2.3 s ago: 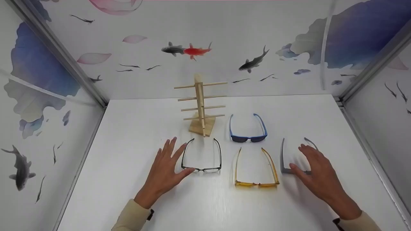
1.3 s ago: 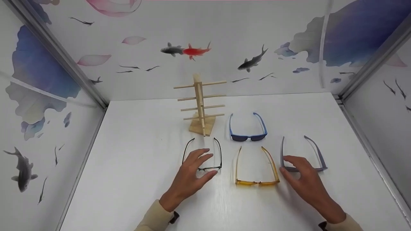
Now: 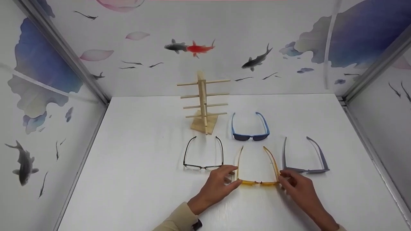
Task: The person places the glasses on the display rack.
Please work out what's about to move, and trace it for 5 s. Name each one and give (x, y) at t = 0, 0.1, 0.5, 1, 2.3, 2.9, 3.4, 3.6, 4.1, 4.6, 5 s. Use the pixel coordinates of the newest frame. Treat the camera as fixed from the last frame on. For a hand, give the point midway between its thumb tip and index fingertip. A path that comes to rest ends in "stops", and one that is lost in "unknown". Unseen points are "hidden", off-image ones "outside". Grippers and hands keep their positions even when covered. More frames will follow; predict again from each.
yellow glasses: (259, 183) (259, 183) (259, 183) (258, 182) (254, 179) (243, 171) (233, 167) (230, 166) (221, 160) (215, 155) (213, 151)
left hand: (243, 175) (243, 174) (243, 172) (243, 170) (237, 167) (226, 160) (216, 157) (212, 156) (202, 151) (198, 147) (196, 143)
right hand: (280, 175) (280, 175) (279, 176) (279, 176) (275, 169) (265, 162) (255, 159) (251, 157) (241, 152) (236, 148) (234, 143)

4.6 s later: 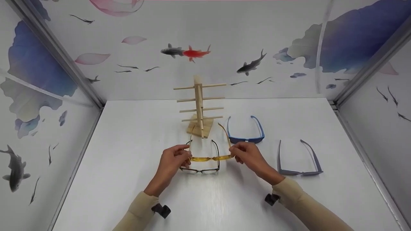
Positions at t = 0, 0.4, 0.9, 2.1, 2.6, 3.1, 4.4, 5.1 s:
yellow glasses: (211, 158) (209, 154) (207, 149) (204, 138) (203, 139) (204, 137) (204, 134) (203, 134)
left hand: (194, 150) (192, 147) (191, 142) (188, 132) (187, 133) (189, 132) (189, 129) (185, 132)
right hand: (232, 151) (230, 147) (228, 141) (223, 133) (223, 134) (224, 130) (223, 127) (227, 127)

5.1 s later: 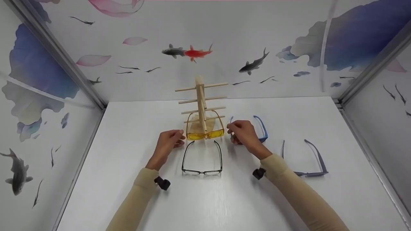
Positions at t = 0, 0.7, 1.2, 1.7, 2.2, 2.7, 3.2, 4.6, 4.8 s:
black-framed clear glasses: (202, 173) (202, 173) (202, 173) (202, 173) (202, 172) (202, 173) (203, 178) (208, 160) (208, 158)
left hand: (187, 133) (187, 142) (189, 150) (189, 157) (189, 161) (188, 164) (190, 169) (192, 152) (192, 149)
right hand: (230, 128) (229, 146) (229, 155) (227, 164) (223, 168) (222, 170) (225, 175) (230, 155) (231, 152)

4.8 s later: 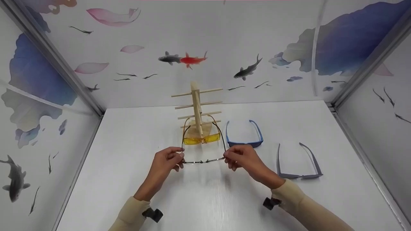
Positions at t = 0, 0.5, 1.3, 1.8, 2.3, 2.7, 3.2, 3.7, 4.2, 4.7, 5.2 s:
black-framed clear glasses: (204, 162) (203, 157) (204, 148) (204, 143) (203, 137) (202, 134) (201, 131) stops
left hand: (188, 153) (186, 147) (186, 140) (188, 135) (187, 131) (186, 127) (185, 125) (186, 124) (186, 125) (183, 131) (187, 142)
right hand: (226, 155) (225, 151) (225, 142) (225, 136) (225, 131) (223, 128) (221, 125) (220, 125) (221, 124) (229, 128) (234, 135)

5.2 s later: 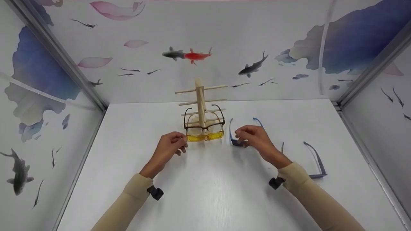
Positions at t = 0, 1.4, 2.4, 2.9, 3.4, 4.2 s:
blue sunglasses: (241, 142) (241, 142) (241, 142) (249, 141) (249, 141) (252, 151)
left hand: (190, 139) (216, 146) (233, 144) (235, 140) (237, 141) (237, 146)
right hand: (238, 133) (262, 141) (270, 140) (268, 137) (268, 137) (272, 145)

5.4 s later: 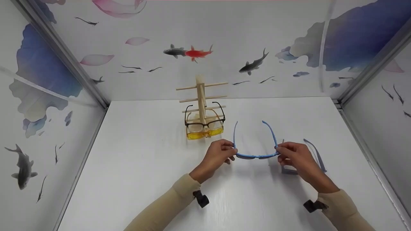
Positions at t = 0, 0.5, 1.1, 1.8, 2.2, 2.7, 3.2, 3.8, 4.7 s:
blue sunglasses: (256, 157) (254, 158) (248, 159) (239, 160) (238, 162) (228, 162) (217, 155) (211, 142) (206, 122)
left hand: (239, 149) (237, 150) (231, 150) (221, 154) (219, 156) (209, 156) (198, 150) (191, 136) (187, 118)
right hand: (278, 149) (277, 149) (271, 151) (261, 151) (260, 151) (251, 150) (240, 143) (234, 130) (227, 114)

